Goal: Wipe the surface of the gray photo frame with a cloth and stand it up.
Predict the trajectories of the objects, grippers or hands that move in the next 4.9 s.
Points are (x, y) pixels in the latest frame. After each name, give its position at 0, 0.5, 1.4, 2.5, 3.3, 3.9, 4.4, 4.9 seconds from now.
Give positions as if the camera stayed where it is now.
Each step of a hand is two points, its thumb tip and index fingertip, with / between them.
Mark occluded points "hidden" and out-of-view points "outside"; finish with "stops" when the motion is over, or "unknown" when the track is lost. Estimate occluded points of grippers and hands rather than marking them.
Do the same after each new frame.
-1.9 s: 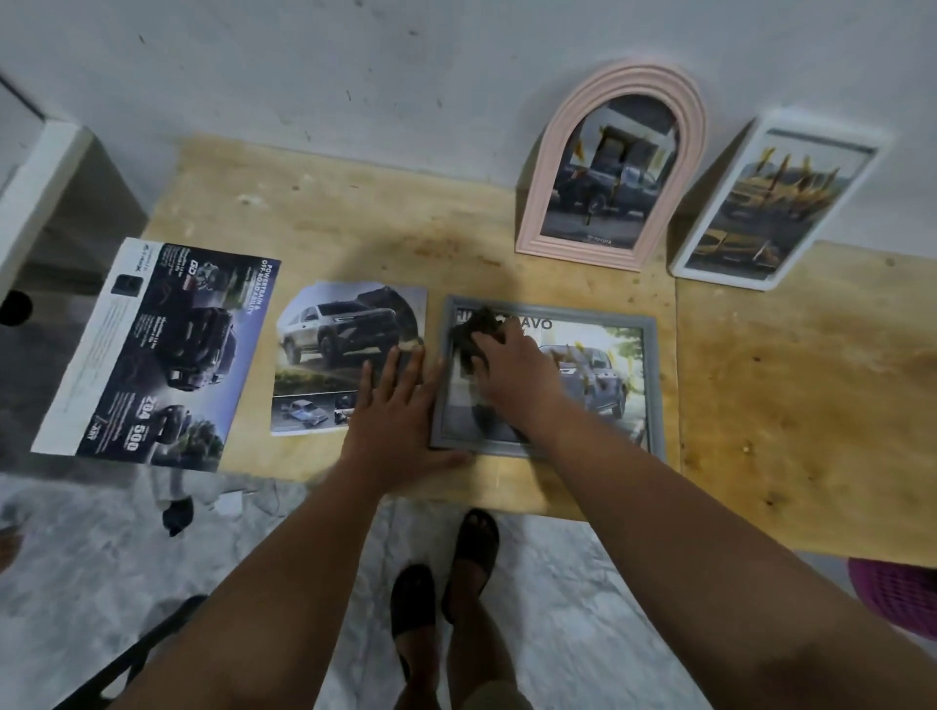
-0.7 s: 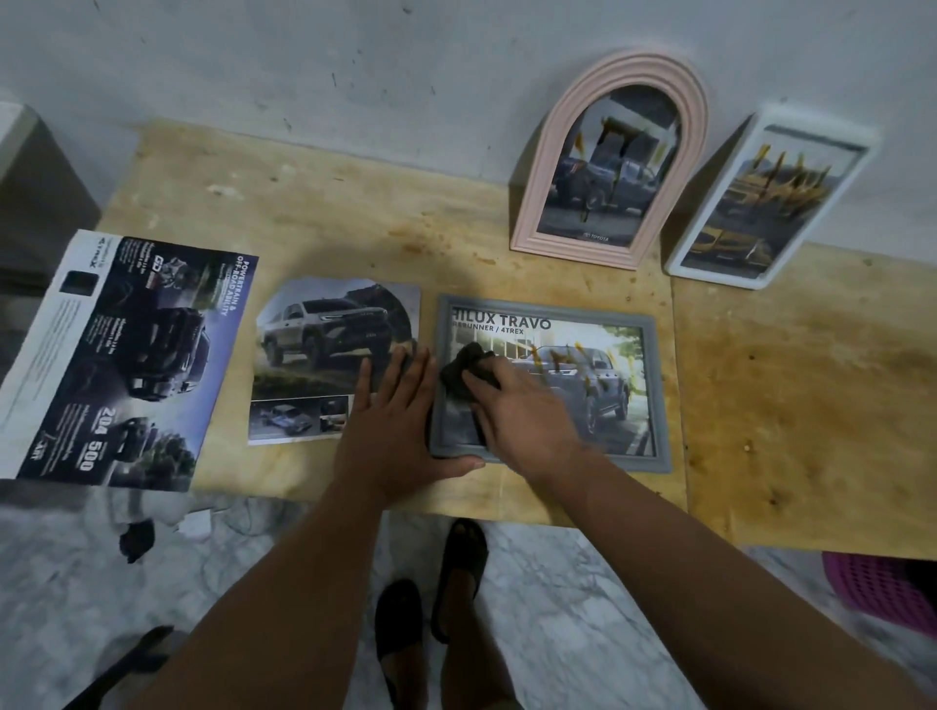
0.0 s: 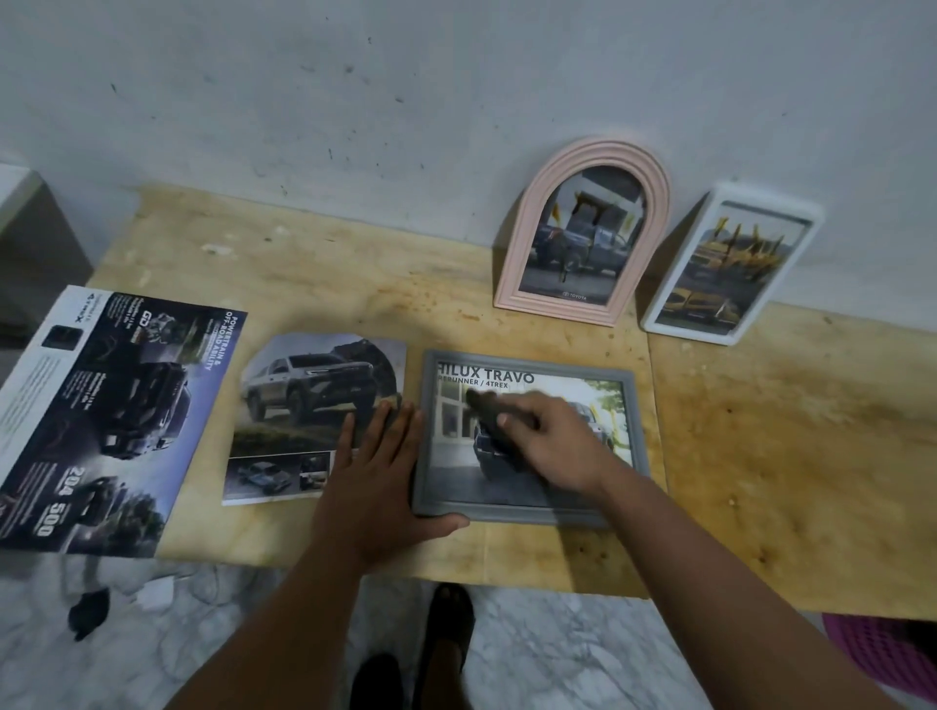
dark cloth: (490, 414) (485, 422) (515, 395) (560, 401) (585, 437) (603, 458) (617, 420) (577, 490)
right hand: (503, 415)/(487, 404) (490, 445)/(485, 424) (520, 419)/(519, 400) (564, 423)/(560, 412) (607, 417)/(595, 405) (615, 480)/(608, 469) (628, 432)/(620, 413) (586, 505)/(592, 493)

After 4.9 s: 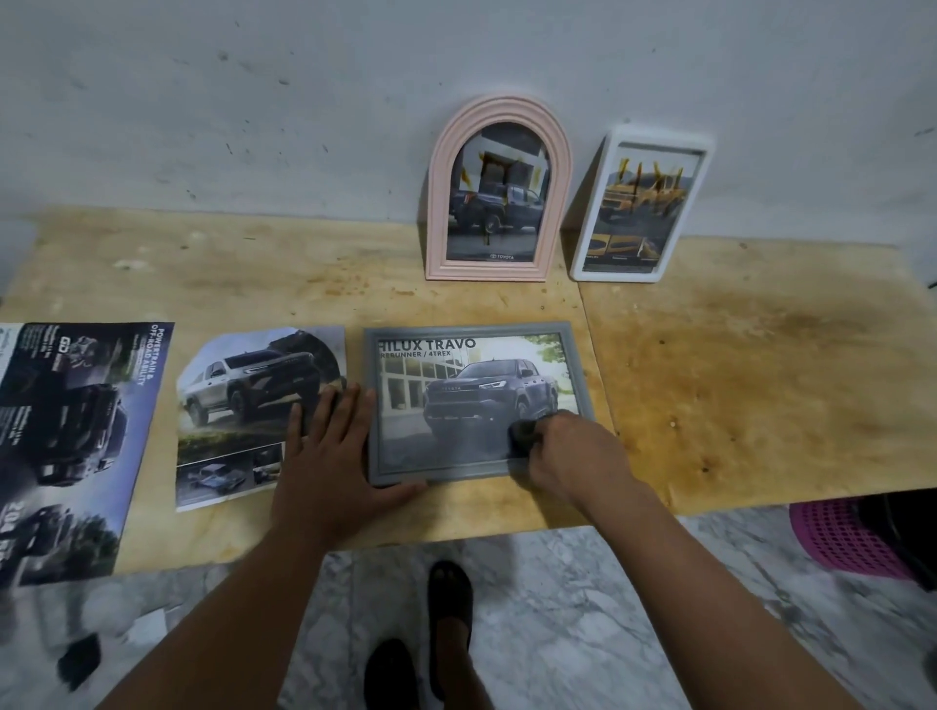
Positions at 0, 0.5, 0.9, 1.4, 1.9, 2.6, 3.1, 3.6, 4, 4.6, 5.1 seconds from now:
dark cloth: (524, 436) (399, 448) (535, 362) (453, 376) (514, 341) (394, 375) (419, 457) (661, 405) (671, 407) (680, 434) (679, 403)
left hand: (422, 478)/(365, 389) (419, 479)/(366, 396) (419, 477)/(365, 390) (418, 476)/(364, 390) (418, 476)/(364, 389) (417, 477)/(362, 396) (417, 480)/(362, 394) (420, 479)/(362, 392) (422, 475)/(365, 388) (444, 430)/(378, 359) (429, 376)/(384, 372)
right hand: (532, 447)/(539, 437) (413, 432)/(402, 440) (546, 375)/(547, 376) (475, 377)/(460, 365) (507, 386)/(515, 348) (409, 421)/(398, 397) (446, 446)/(422, 454) (667, 403)/(651, 402) (658, 399)/(670, 419) (659, 388)/(667, 373) (587, 402)/(581, 394)

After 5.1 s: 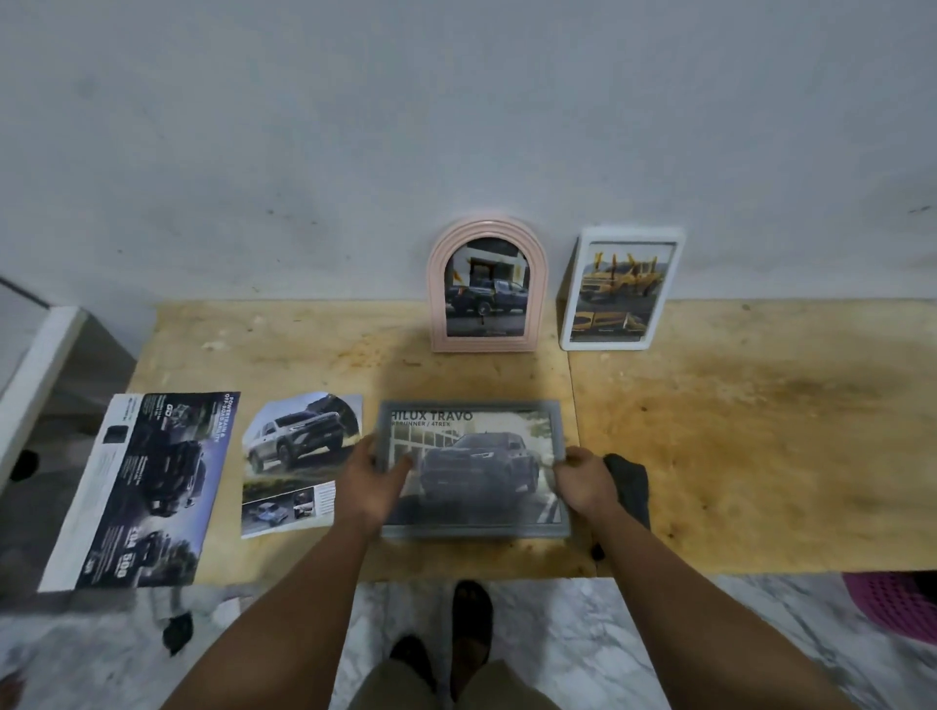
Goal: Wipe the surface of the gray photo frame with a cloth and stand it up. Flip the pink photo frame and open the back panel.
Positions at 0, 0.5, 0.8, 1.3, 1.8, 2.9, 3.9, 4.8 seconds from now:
gray rectangular photo frame: (471, 467) (387, 416) (328, 345) (301, 299) (303, 286) stops
pink arched photo frame: (486, 287) (486, 287) (486, 287) (486, 287) (486, 287) (481, 295) (502, 380) (462, 441)
brown arched back panel: hidden hidden hidden hidden hidden hidden (507, 374) (462, 441)
left hand: (413, 451)/(385, 440) (297, 393)/(302, 406) (207, 335)/(232, 344) (212, 295)/(206, 280) (232, 289)/(204, 282) (428, 301)/(436, 298) (490, 404)/(486, 392) (438, 476)/(418, 437)
right hand: (558, 468)/(558, 458) (476, 417)/(478, 400) (411, 340)/(421, 320) (364, 308)/(386, 285) (354, 304)/(386, 275) (530, 318)/(538, 298) (569, 365)/(556, 368) (533, 436)/(530, 445)

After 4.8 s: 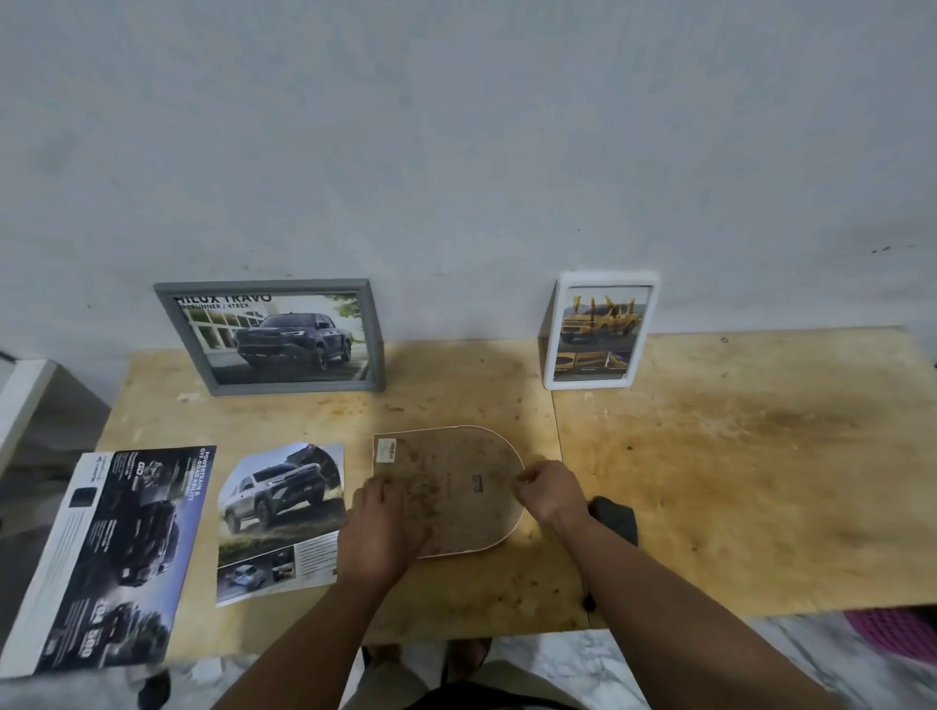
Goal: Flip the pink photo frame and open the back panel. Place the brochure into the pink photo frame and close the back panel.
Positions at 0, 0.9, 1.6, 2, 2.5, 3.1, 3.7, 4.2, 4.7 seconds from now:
brown arched back panel: (447, 490) (447, 491) (452, 493) (464, 460) (470, 375) (472, 386) stops
dark truck picture with white back: hidden hidden hidden (422, 493) (422, 493) (422, 493) (443, 500) (447, 503) (448, 479)
left hand: (422, 532)/(402, 490) (405, 502)/(377, 475) (406, 492)/(389, 466) (385, 481)/(375, 456) (384, 488)/(380, 464) (398, 497)/(389, 480) (405, 507)/(394, 488) (404, 509)/(396, 490) (379, 460)/(388, 484)
right hand: (518, 484)/(516, 494) (476, 495)/(518, 488) (483, 499)/(510, 478) (518, 438)/(510, 434) (518, 365)/(519, 371) (512, 465)/(507, 474) (510, 501)/(519, 476) (520, 502)/(521, 502) (535, 498)/(528, 490)

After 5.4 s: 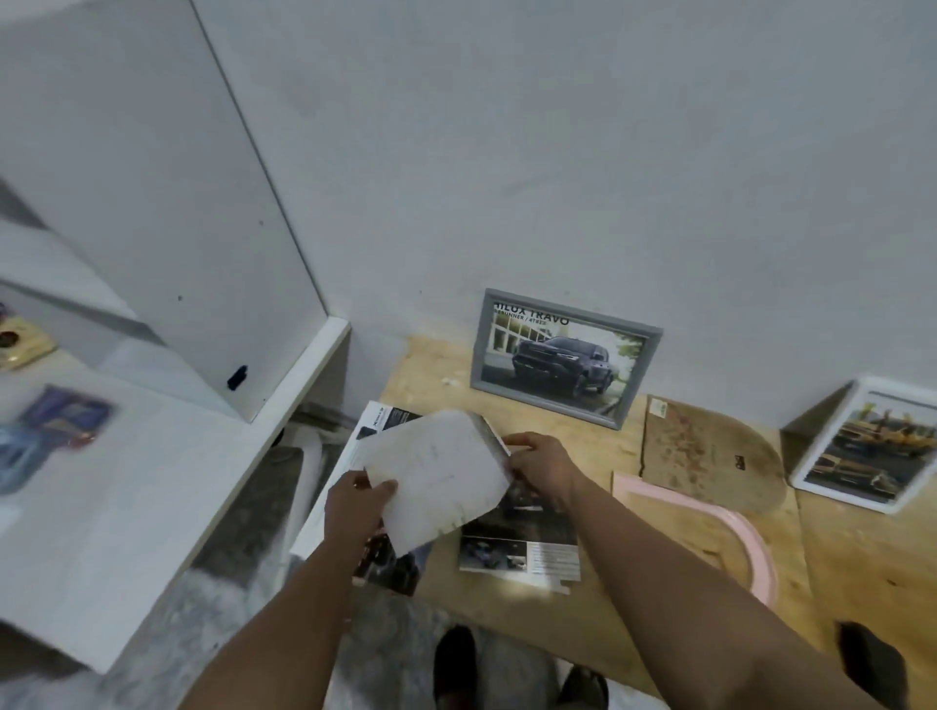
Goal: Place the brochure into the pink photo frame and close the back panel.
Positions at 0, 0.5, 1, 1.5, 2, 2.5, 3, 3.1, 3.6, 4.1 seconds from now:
dark truck picture with white back: (436, 476) (384, 511) stops
arch-cut silver truck brochure: (520, 520) (520, 520) (521, 511) (520, 514) (519, 513) (580, 486) (687, 550) (698, 559) (688, 557) (684, 558)
left hand: (396, 485)/(382, 489) (349, 546)/(338, 566) (485, 508)/(481, 497) (493, 515)/(490, 511) (485, 517)/(487, 519) (538, 483)/(528, 468) (645, 510)/(636, 488) (645, 524)/(627, 494) (658, 544)/(646, 513) (657, 566)/(646, 515)
right hand: (512, 470)/(505, 448) (444, 470)/(450, 449) (547, 503)/(567, 493) (547, 500)/(573, 490) (562, 511)/(564, 509) (626, 516)/(631, 508) (773, 603)/(786, 600) (772, 619)/(777, 617) (745, 604)/(742, 609) (767, 559)/(773, 571)

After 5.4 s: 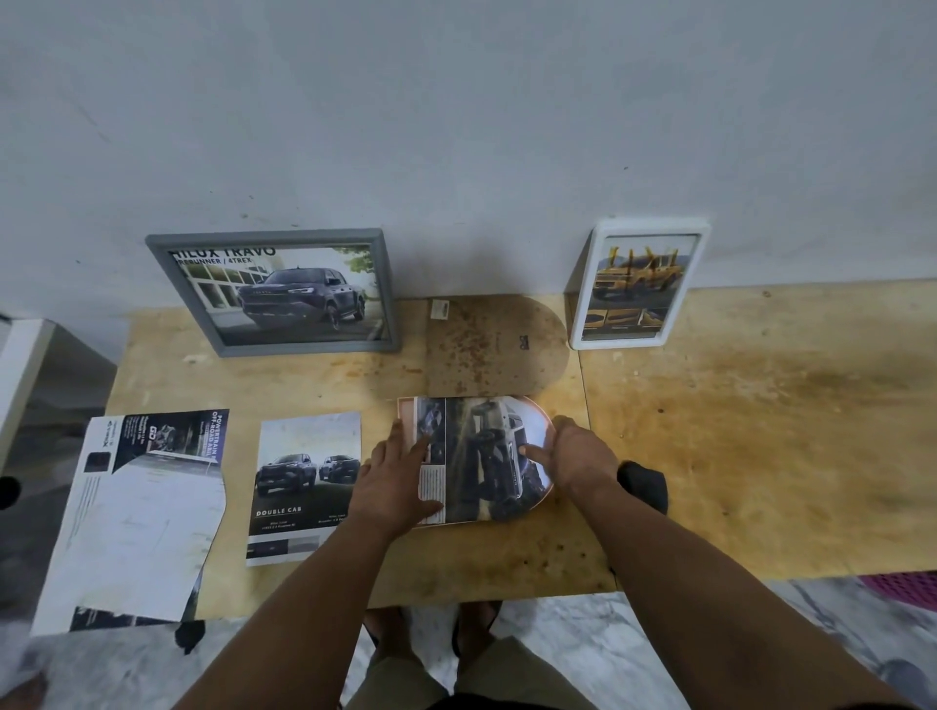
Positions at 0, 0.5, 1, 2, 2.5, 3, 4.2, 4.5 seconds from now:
brown arched back panel: (495, 344) (495, 344) (495, 344) (499, 338) (511, 379) (516, 410) (476, 457) (475, 456)
left hand: (440, 503)/(425, 428) (441, 491)/(424, 422) (436, 495)/(428, 423) (436, 494)/(427, 423) (421, 467)/(405, 423) (427, 497)/(411, 440) (415, 494)/(402, 448) (419, 483)/(408, 455)
right hand: (522, 446)/(555, 434) (529, 464)/(560, 432) (528, 454)/(557, 435) (555, 374)/(561, 375) (562, 426)/(560, 417) (563, 461)/(562, 447) (528, 472)/(557, 451) (503, 486)/(506, 436)

